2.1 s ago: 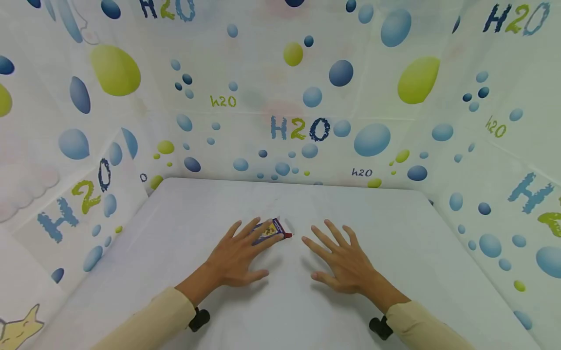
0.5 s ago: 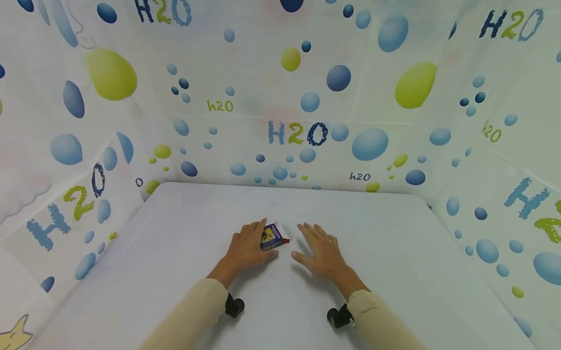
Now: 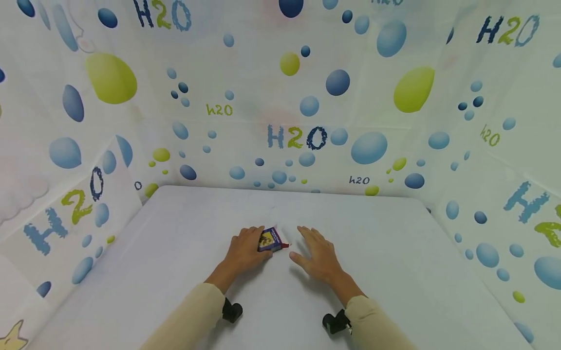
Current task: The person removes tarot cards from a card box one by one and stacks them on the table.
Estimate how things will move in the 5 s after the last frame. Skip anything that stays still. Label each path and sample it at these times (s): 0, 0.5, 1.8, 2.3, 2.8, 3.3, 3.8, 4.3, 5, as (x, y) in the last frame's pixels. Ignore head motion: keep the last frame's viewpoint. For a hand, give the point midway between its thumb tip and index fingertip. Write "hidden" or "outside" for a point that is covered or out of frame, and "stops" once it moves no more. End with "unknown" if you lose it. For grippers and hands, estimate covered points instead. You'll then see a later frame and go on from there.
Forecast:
purple tarot card box: (269, 240) (272, 239) (268, 257) (273, 265) (274, 264) (272, 264) (269, 263) (267, 262) (264, 259)
left hand: (261, 239) (265, 241) (268, 259) (273, 266) (274, 266) (272, 265) (270, 265) (268, 263) (265, 261)
right hand: (287, 240) (287, 240) (290, 253) (285, 259) (287, 260) (287, 254) (287, 252) (291, 251) (299, 249)

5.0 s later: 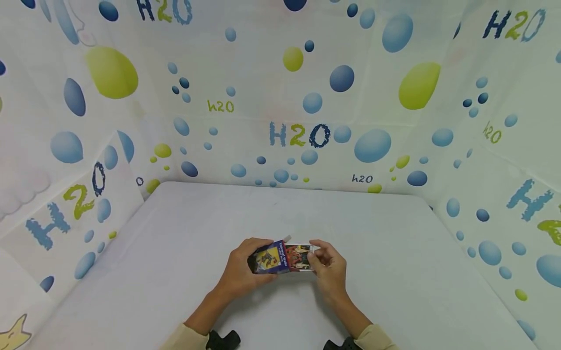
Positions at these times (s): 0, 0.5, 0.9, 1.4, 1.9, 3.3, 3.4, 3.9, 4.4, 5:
purple tarot card box: (268, 258) (269, 251) (272, 247) (271, 238) (270, 238) (262, 236) (263, 237) (261, 238) (261, 238) (274, 243)
red and black tarot card: (299, 258) (300, 252) (303, 250) (303, 242) (300, 240) (308, 252) (308, 253) (308, 255) (308, 254) (308, 263)
left hand: (269, 259) (269, 252) (271, 247) (270, 240) (271, 239) (262, 238) (262, 239) (261, 239) (262, 240) (273, 244)
right hand: (302, 248) (305, 243) (305, 240) (309, 236) (304, 239) (310, 252) (310, 254) (311, 258) (310, 254) (300, 237)

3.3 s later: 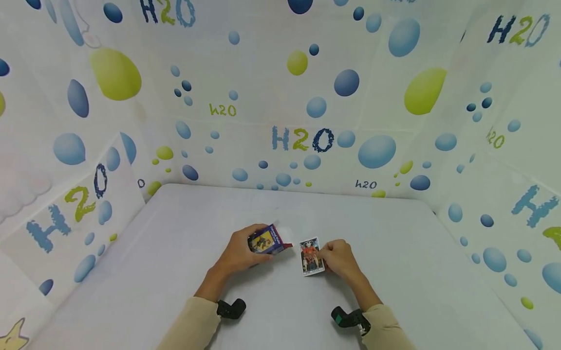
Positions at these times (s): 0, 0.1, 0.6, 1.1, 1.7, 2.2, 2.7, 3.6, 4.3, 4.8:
purple tarot card box: (265, 240) (265, 241) (263, 242) (263, 242) (276, 246) (281, 249) (283, 254) (279, 250) (275, 248) (273, 248)
red and black tarot card: (311, 257) (311, 257) (312, 259) (311, 258) (315, 268) stops
left hand: (264, 242) (264, 243) (263, 243) (264, 243) (276, 248) (281, 252) (283, 256) (280, 253) (275, 250) (273, 249)
right hand: (312, 256) (313, 258) (313, 262) (313, 258) (303, 241) (292, 247) (293, 251) (293, 244) (298, 243) (301, 243)

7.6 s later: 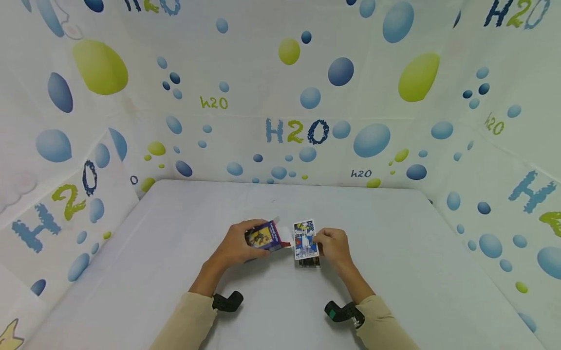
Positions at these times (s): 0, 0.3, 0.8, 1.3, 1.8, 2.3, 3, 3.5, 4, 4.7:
purple tarot card box: (262, 237) (260, 236) (260, 235) (259, 235) (260, 235) (261, 236) (261, 237) (262, 237) (275, 239) (280, 244)
blue and white tarot card: (305, 239) (306, 242) (308, 248) (306, 249) (306, 252) (307, 252) (306, 253) (306, 263) stops
left hand: (263, 237) (261, 236) (260, 236) (260, 236) (260, 236) (261, 237) (262, 238) (264, 239) (274, 241) (281, 246)
right hand: (307, 240) (309, 240) (310, 245) (309, 250) (309, 254) (311, 256) (312, 256) (311, 247) (301, 233) (291, 241)

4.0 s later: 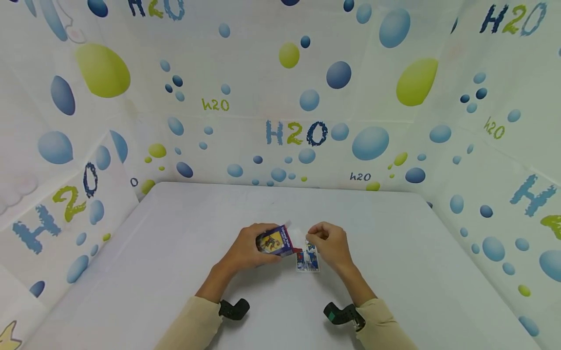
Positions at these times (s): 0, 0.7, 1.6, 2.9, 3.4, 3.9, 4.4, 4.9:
right hand: (301, 235) (290, 243) (290, 240) (295, 233) (302, 233) (306, 238) (303, 244) (303, 247)

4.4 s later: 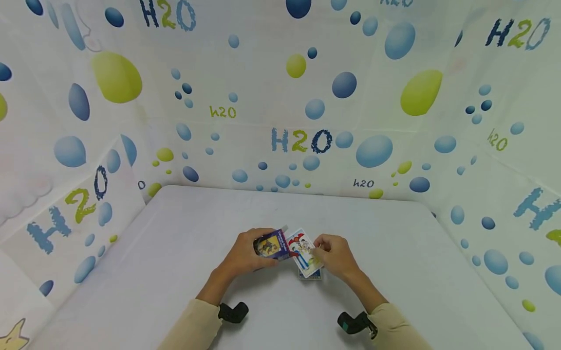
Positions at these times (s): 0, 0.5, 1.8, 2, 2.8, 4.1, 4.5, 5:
white tarot card with red-winged figure: (304, 253) (305, 256) (308, 260) (309, 261) (308, 263) stops
right hand: (306, 250) (306, 254) (309, 260) (310, 262) (312, 264) (314, 261) (312, 246) (295, 238)

